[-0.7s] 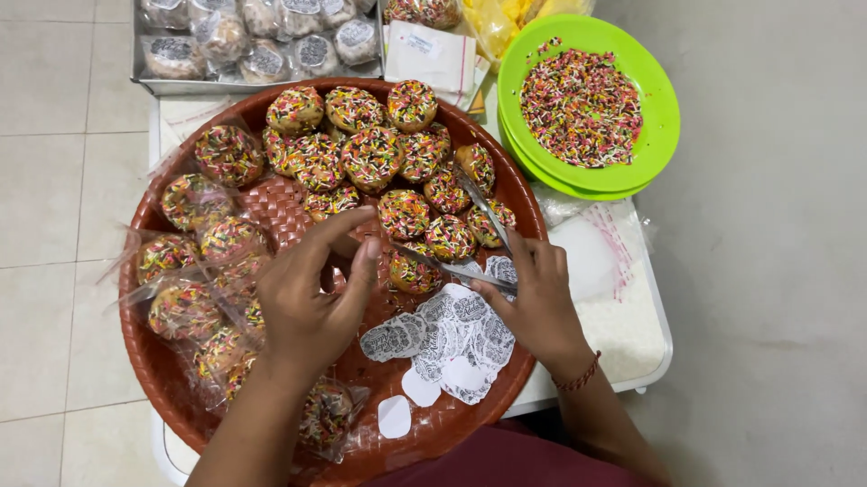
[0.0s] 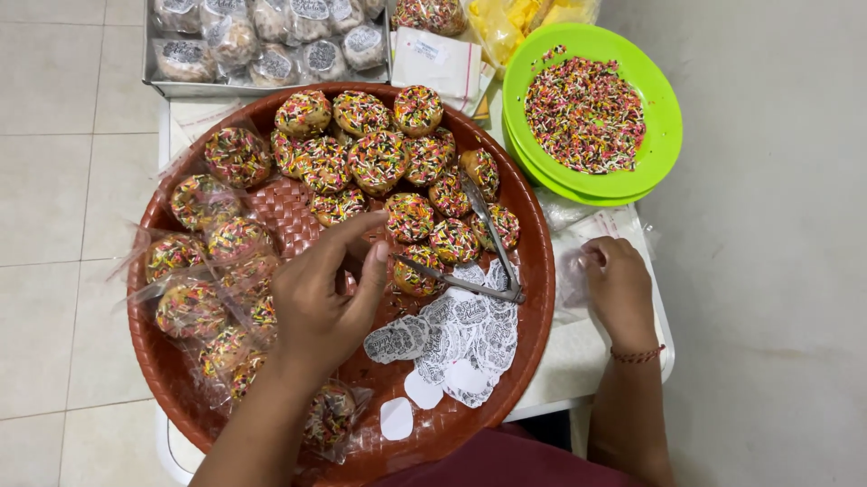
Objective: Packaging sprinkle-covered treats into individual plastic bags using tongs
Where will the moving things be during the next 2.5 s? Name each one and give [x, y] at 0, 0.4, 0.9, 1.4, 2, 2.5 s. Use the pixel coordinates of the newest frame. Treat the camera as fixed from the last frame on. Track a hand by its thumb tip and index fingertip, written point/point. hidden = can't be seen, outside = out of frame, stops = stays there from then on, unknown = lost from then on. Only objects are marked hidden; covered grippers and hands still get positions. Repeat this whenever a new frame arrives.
small clear plastic bag: [577, 273] [581, 259] [427, 263] [415, 240] [434, 254] [426, 271]
left hand: [379, 246]/[381, 217] [408, 255]/[415, 236] [405, 249]/[420, 226] [388, 231]/[410, 225] [408, 254]/[409, 245] [420, 266]/[427, 247]
right hand: [590, 261]/[585, 255] [574, 261]/[573, 251] [439, 258]/[429, 233] [449, 257]/[437, 235] [463, 250]/[452, 220] [442, 263]/[436, 245]

